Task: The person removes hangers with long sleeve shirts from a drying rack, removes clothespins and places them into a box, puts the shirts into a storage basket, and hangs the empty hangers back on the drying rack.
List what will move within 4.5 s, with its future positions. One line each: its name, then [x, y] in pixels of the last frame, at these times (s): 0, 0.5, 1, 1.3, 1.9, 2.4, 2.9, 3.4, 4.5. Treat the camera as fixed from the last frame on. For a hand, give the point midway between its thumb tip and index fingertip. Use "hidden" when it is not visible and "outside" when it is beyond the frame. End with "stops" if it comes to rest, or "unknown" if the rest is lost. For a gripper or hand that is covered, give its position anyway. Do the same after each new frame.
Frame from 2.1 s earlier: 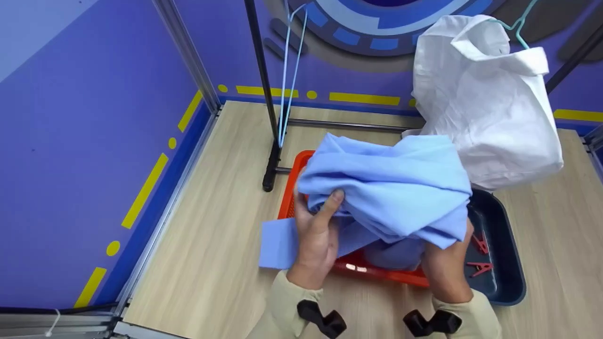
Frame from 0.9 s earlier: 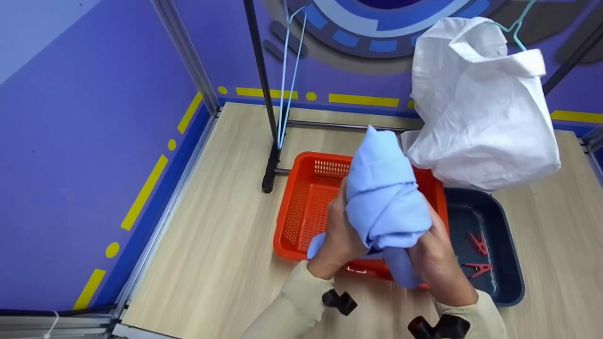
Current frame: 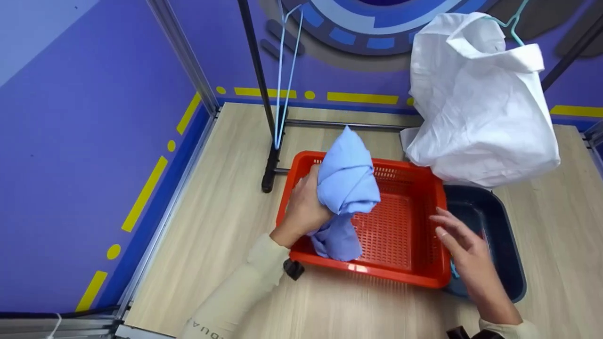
light blue shirt: [346, 188] [343, 208] [346, 214] [347, 213] [350, 214] stops
teal wire hanger: [514, 33] [514, 33] [514, 33] [514, 33] [514, 33] [514, 33] [514, 33] [508, 32] [525, 24]
left hand: [336, 188] [341, 201] [337, 203] [329, 238] [340, 226] [345, 258] [354, 265] stops
right hand: [436, 225] [426, 244] [425, 245] [426, 244] [467, 216] [571, 145] [529, 125] [530, 116] [535, 133]

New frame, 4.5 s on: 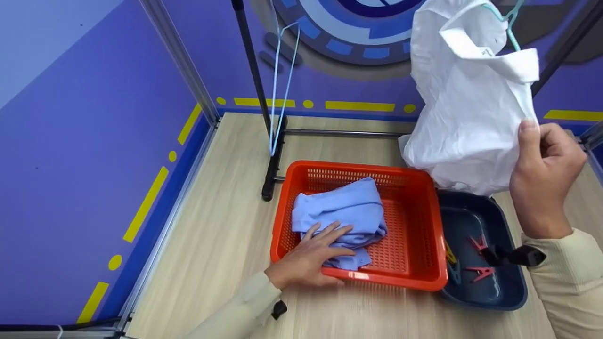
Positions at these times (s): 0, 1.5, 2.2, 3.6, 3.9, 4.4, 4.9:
white shirt: [471, 104] [431, 159] [425, 174] [422, 179] stops
teal wire hanger: [512, 34] [413, 138] [384, 165] [369, 187] [373, 189] [377, 187] [384, 188]
left hand: [353, 271] [352, 273] [354, 263] [373, 190] [372, 186] [359, 178] [353, 175]
right hand: [525, 138] [465, 221] [450, 242] [436, 252] [441, 241] [464, 237] [481, 238]

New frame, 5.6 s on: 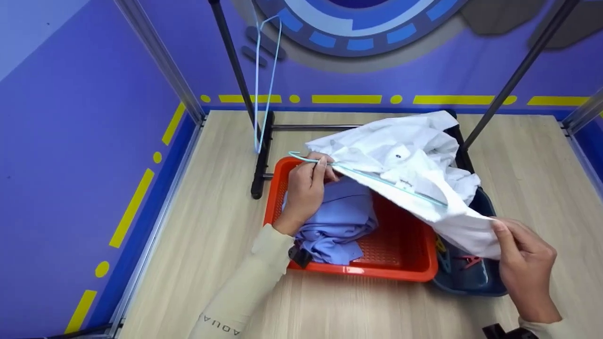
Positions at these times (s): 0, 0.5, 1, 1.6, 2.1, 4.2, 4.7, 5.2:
white shirt: [410, 169] [411, 174] [406, 178] [403, 181] [403, 181] [400, 183] stops
teal wire hanger: [386, 183] [384, 204] [396, 212] [413, 209] [410, 212] hidden hidden [520, 116]
left hand: [334, 168] [330, 167] [341, 171] [359, 181] [373, 187] [337, 182] [332, 190] [340, 210]
right hand: [495, 224] [482, 233] [434, 245] [464, 238] [458, 247] unknown

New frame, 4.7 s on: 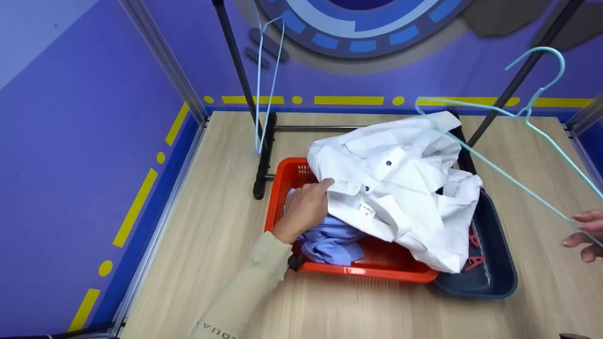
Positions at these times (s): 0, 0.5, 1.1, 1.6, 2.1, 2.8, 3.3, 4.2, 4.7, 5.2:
teal wire hanger: hidden [521, 118] [532, 89] [534, 68] [531, 54] [503, 56] [487, 59] [493, 57] stops
left hand: [334, 191] [341, 210] [346, 229] [347, 246] [346, 247] [352, 249] [356, 250] [355, 221] [353, 209] [343, 216]

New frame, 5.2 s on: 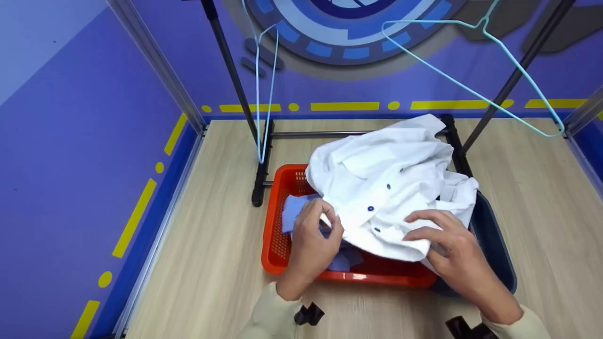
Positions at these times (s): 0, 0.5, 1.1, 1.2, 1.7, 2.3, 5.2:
left hand: [339, 222] [374, 234] [385, 248] [381, 245] [371, 244] [377, 279] unknown
right hand: [416, 244] [390, 236] [385, 231] [383, 232] [368, 227] [393, 213] [433, 220]

